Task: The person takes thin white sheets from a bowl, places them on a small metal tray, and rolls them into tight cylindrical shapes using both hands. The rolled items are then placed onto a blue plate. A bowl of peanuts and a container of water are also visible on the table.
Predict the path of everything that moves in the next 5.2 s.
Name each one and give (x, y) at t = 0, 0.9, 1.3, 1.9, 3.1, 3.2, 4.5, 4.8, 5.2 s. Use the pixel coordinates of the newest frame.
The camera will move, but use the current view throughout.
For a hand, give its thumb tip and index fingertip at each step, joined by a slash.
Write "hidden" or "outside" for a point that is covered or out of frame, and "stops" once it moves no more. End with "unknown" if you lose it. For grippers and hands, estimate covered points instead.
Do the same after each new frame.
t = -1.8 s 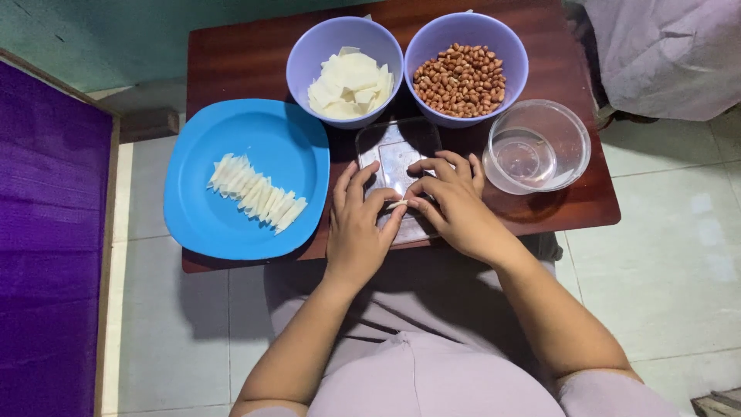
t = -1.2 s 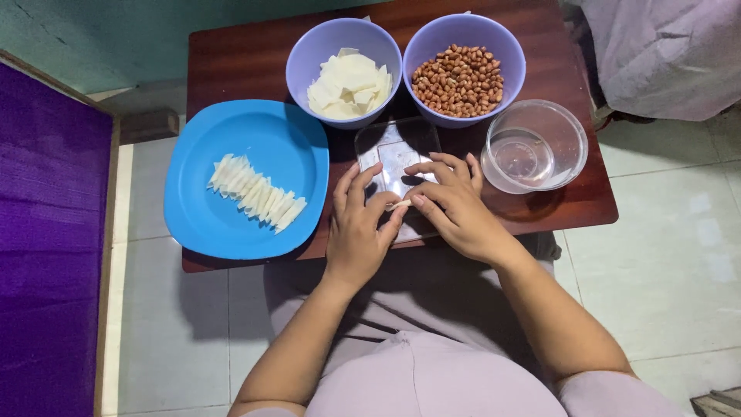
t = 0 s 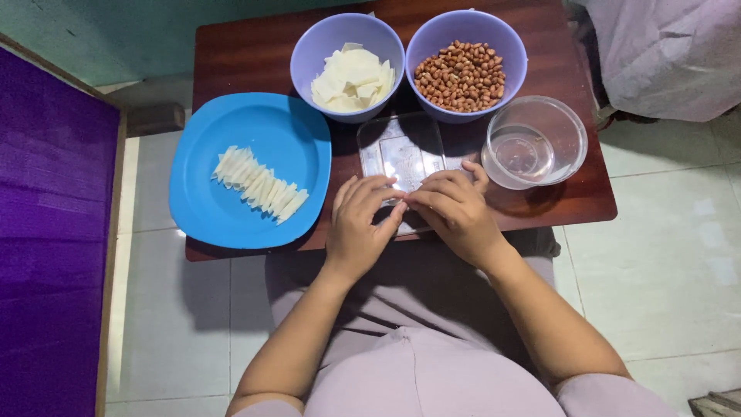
rolled white pastry sheet: (399, 199) (284, 206) (268, 201) hidden hidden hidden hidden hidden hidden
thin white square pastry sheet: hidden hidden hidden hidden hidden hidden (357, 31) (348, 36) (341, 42)
left hand: (406, 206)/(404, 196) (288, 211)/(283, 208) (263, 207)/(263, 203) (261, 207)/(261, 204) (273, 135)/(267, 132) (299, 104)/(290, 91) (322, 54)/(332, 39) (332, 45)/(337, 21) (322, 44)/(330, 35)
right hand: (413, 203)/(409, 198) (296, 207)/(295, 203) (276, 201)/(284, 194) (276, 199)/(282, 191) (333, 75)/(324, 70) (331, 96)/(320, 78) (362, 21)/(339, 22) (356, 22)/(335, 28) (351, 40)/(339, 25)

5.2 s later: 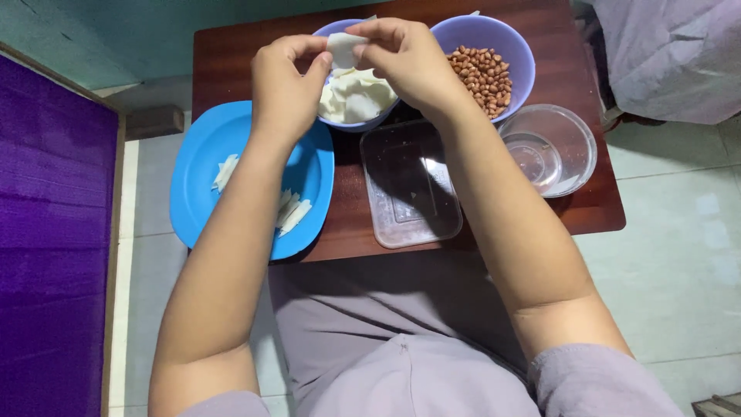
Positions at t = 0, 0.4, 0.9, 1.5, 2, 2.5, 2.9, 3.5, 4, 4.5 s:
thin white square pastry sheet: (345, 50) (375, 104) (420, 207) (418, 202) (418, 202) (418, 202) (418, 202) (419, 202) (412, 206) (416, 217)
left hand: (326, 54)/(334, 45) (368, 108)/(369, 98) (416, 226)/(418, 210) (420, 219)/(415, 195) (441, 124)/(444, 111) (423, 71)/(431, 85) (429, 70)/(433, 88) (423, 228)/(417, 209) (417, 223)/(414, 207) (420, 229)/(415, 220)
right hand: (356, 50)/(344, 35) (380, 108)/(385, 104) (448, 217)/(429, 199) (431, 221)/(428, 202) (498, 121)/(494, 107) (470, 84)/(469, 86) (466, 78)/(470, 91) (431, 211)/(428, 201) (423, 215)/(417, 205) (427, 218)/(420, 211)

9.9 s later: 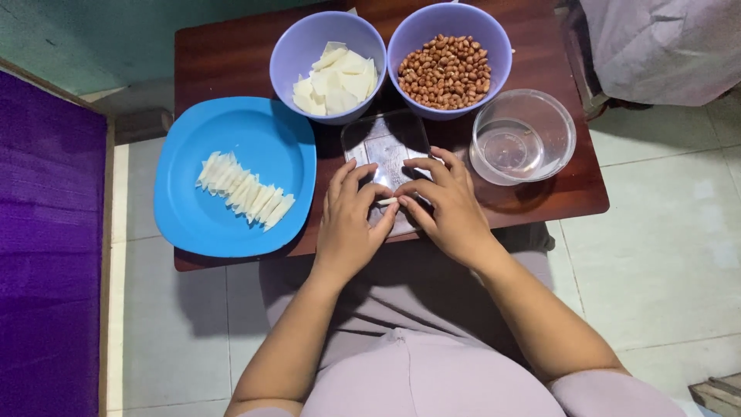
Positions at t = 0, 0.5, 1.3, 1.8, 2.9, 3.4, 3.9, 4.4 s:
thin white square pastry sheet: (389, 202) (393, 199) (395, 201) (397, 202) (385, 216) (390, 211) (391, 225) (324, 247)
left hand: (396, 207)/(387, 200) (395, 205)/(388, 201) (396, 205)/(392, 195) (399, 206)/(394, 198) (400, 219)/(388, 215) (400, 218)/(397, 202) (392, 236)/(394, 225) (325, 253)/(320, 242)
right hand: (402, 201)/(400, 197) (400, 203)/(400, 197) (402, 204)/(402, 198) (401, 204)/(403, 200) (398, 217)/(398, 212) (400, 214)/(401, 209) (394, 228)/(395, 222) (330, 249)/(325, 241)

